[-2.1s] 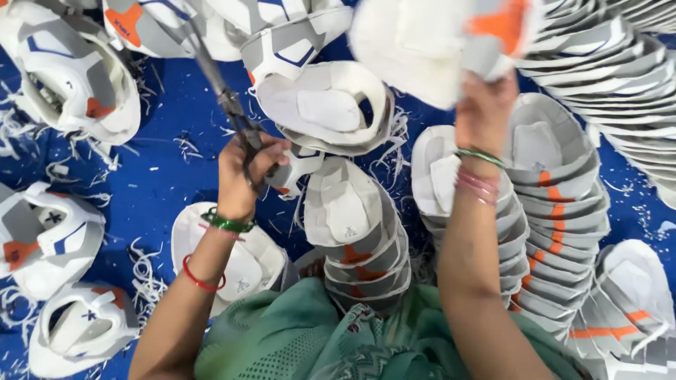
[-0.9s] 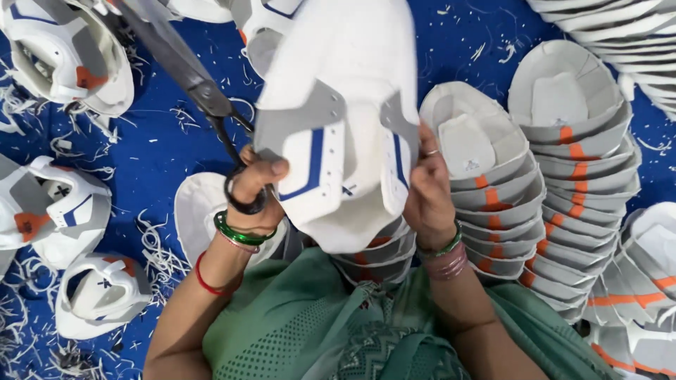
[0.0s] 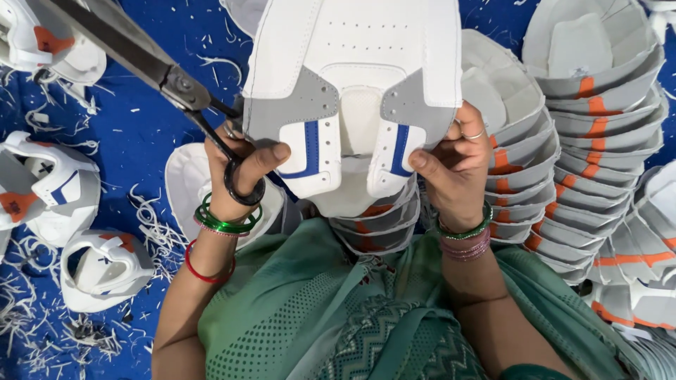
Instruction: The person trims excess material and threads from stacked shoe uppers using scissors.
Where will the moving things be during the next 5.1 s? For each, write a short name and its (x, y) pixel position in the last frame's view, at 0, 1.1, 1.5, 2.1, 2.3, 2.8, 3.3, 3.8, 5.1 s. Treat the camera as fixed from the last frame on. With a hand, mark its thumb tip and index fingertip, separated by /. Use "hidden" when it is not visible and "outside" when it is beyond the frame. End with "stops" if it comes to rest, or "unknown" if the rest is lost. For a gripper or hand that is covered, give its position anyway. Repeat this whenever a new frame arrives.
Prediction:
large metal scissors: (182, 87) (305, 149) (301, 152) (325, 162) (342, 162) (339, 157) (332, 153) (269, 111) (169, 115)
white and grey shoe upper: (354, 90) (561, 71) (574, 70) (595, 68) (578, 68) (613, 91) (614, 99) (497, 85) (368, 88)
left hand: (281, 153)/(267, 149) (234, 157)/(246, 120) (253, 180)/(253, 150) (272, 191)/(269, 167) (298, 200)/(299, 181) (290, 187)/(289, 166) (286, 189)/(285, 166) (300, 159)/(284, 159) (287, 151)/(242, 113)
right hand: (411, 155)/(437, 102) (456, 157)/(475, 133) (450, 159)/(476, 130) (476, 148)/(508, 111) (465, 146)/(494, 113) (462, 160)/(483, 136) (461, 159)/(477, 131) (481, 132)/(483, 95) (399, 168)/(432, 129)

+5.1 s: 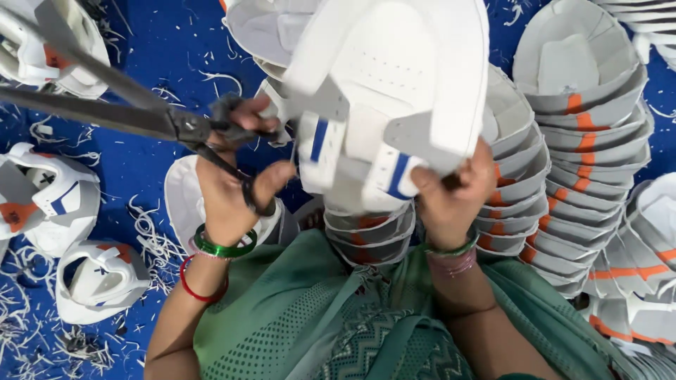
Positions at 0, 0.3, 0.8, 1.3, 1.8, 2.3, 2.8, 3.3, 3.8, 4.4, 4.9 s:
large metal scissors: (186, 126) (184, 79) (125, 86) (113, 87) (54, 144) (198, 106) (188, 124) (181, 126) (219, 173) (223, 181) (194, 161)
white and grey shoe upper: (386, 100) (333, 126) (306, 93) (609, 58) (591, 32) stops
white and grey shoe upper: (264, 26) (264, 26) (264, 26) (264, 26) (329, 22) (308, 66) (341, 98) (317, 102) (345, 93) (397, 89) (339, 83)
left hand: (298, 160)/(255, 123) (273, 143)/(266, 131) (213, 133)/(220, 138) (187, 121)/(192, 111) (183, 148)/(172, 146) (270, 153)/(257, 108) (301, 172)/(286, 129) (305, 181)/(291, 140) (329, 189)/(313, 159) (328, 177)/(295, 158) (314, 188)/(306, 160)
right hand: (406, 175)/(438, 138) (326, 228)/(314, 185) (357, 181)/(345, 152) (548, 81)/(567, 90) (394, 78)/(372, 64) (416, 133)/(400, 106) (424, 150)/(422, 116) (411, 137)/(431, 85) (378, 144)/(381, 135) (408, 191)/(409, 195) (365, 184)/(369, 141)

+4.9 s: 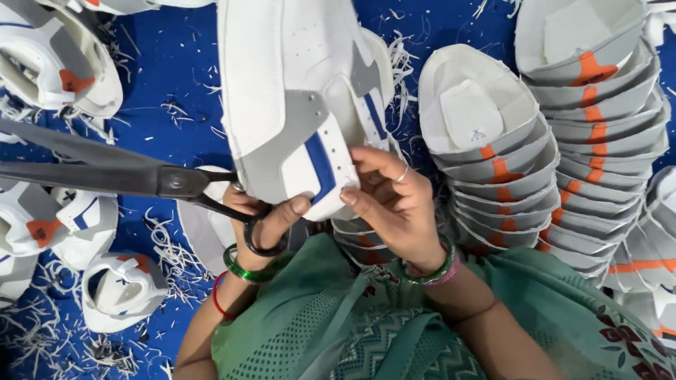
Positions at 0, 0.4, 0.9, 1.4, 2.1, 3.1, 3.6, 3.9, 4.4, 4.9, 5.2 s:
large metal scissors: (180, 183) (278, 180) (284, 184) (299, 201) (285, 176) (293, 183) (293, 185) (295, 191) (291, 194) (297, 196) (250, 171)
white and grey shoe upper: (301, 106) (404, 56) (410, 55) (356, 87) (388, 66) (363, 66) (380, 86) (398, 68) (390, 79) (366, 75) (328, 103)
left hand: (301, 201)/(292, 174) (245, 195)/(244, 179) (246, 204)/(248, 182) (297, 224)/(292, 206) (240, 203)/(237, 187) (248, 203)/(245, 194) (245, 212)/(246, 174) (245, 218)/(248, 193) (244, 223)/(247, 192) (250, 223)/(251, 202) (291, 217)/(260, 213)
right hand: (348, 197)/(349, 154) (383, 170)/(404, 141) (386, 173)/(405, 142) (396, 191)/(397, 148) (403, 171)/(412, 140) (394, 174)/(403, 145) (397, 179)/(400, 134) (391, 180)/(406, 141) (389, 184)/(403, 145) (383, 187)/(391, 153) (381, 189)/(377, 151)

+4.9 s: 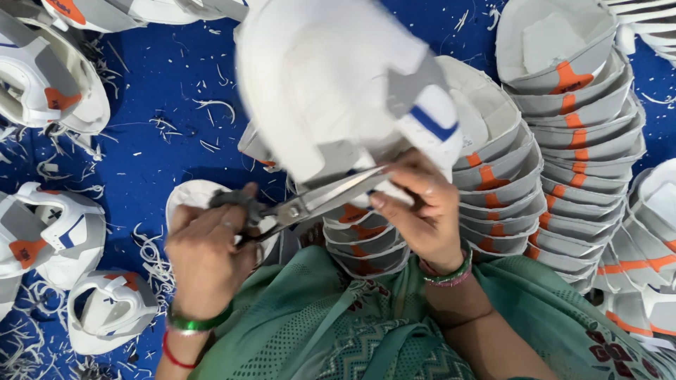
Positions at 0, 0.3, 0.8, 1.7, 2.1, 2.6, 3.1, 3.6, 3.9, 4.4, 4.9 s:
large metal scissors: (292, 212) (245, 190) (235, 194) (286, 199) (244, 171) (217, 165) (205, 124) (171, 162) (196, 121) (156, 160) (230, 182)
white and grey shoe upper: (343, 100) (319, 119) (304, 126) (333, 127) (319, 139) (310, 147) (333, 157) (350, 136) (328, 155) (325, 105) (315, 110)
left hand: (246, 240)/(246, 219) (285, 232)/(255, 230) (317, 198)/(296, 201) (330, 205)/(314, 190) (316, 200)/(304, 182) (305, 203)/(294, 188) (286, 188)/(282, 186) (272, 175)/(242, 152) (227, 175)/(263, 162) (272, 171)/(247, 161) (296, 207)/(229, 146)
right hand: (373, 199)/(379, 168) (371, 201)/(365, 167) (354, 185)/(353, 172) (356, 177)/(357, 167) (403, 159)/(395, 156) (457, 152)/(454, 157) (400, 174)/(396, 140) (416, 187)/(414, 153) (375, 207)/(364, 208) (378, 193)/(365, 155) (371, 150)/(364, 154)

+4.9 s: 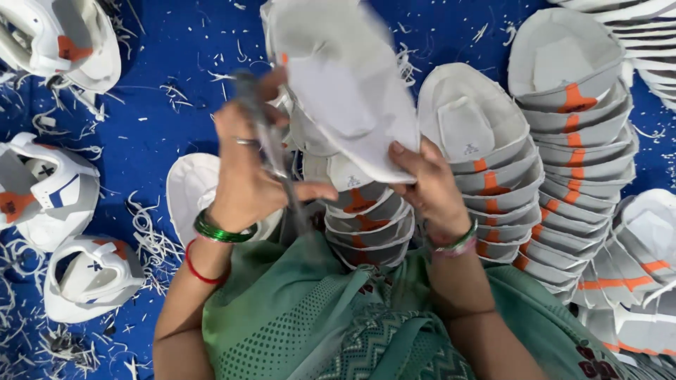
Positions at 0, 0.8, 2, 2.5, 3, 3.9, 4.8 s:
large metal scissors: (269, 142) (257, 81) (219, 105) (175, 47) (213, 92) (199, 112) (166, 109)
white and grey shoe upper: (349, 90) (351, 167) (375, 213) hidden hidden hidden hidden
white and grey shoe upper: (306, 23) (306, 23) (306, 23) (306, 23) (306, 23) outside (291, 64)
left hand: (334, 176)/(271, 106) (334, 154)/(298, 136) (279, 141)/(262, 128) (254, 102)/(238, 92) (271, 126)/(253, 115) (267, 142)/(269, 142) (276, 166)/(274, 131)
right hand: (398, 137)/(389, 141) (396, 98)/(404, 93) (365, 170)/(361, 162) unknown

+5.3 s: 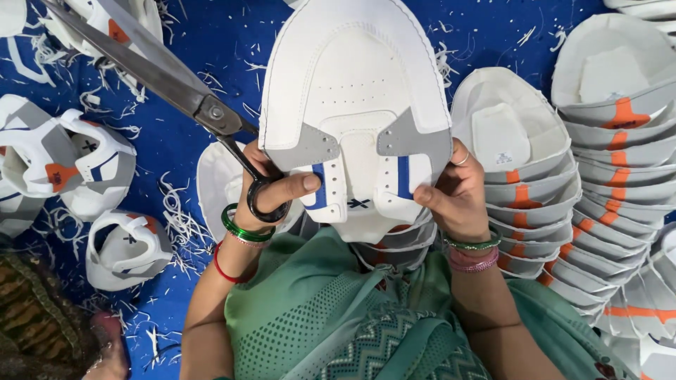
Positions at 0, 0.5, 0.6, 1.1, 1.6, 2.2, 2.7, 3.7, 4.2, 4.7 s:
large metal scissors: (215, 114) (251, 113) (251, 110) (291, 140) (277, 133) (268, 133) (294, 122) (244, 90) (352, 134) (317, 123)
white and grey shoe upper: (356, 121) (367, 137) (366, 134) (363, 113) (368, 107) (359, 108) (386, 104) (431, 128) (428, 117) (454, 173)
left hand: (315, 185)/(317, 146) (328, 195)/(331, 146) (330, 186)/(324, 141) (364, 193)/(358, 152) (362, 179)/(354, 141) (330, 172)/(335, 147) (336, 192)/(322, 153) (318, 125)/(310, 98) (381, 174)/(364, 166) (357, 155)/(336, 143)
right hand: (418, 191)/(423, 151) (425, 173)/(435, 133) (425, 171)/(436, 138) (374, 155)/(377, 165) (436, 124)/(418, 124) (356, 184)/(369, 155) (300, 252)/(304, 155) (430, 179)/(438, 133) (410, 186)/(426, 170) (411, 207)/(409, 178)

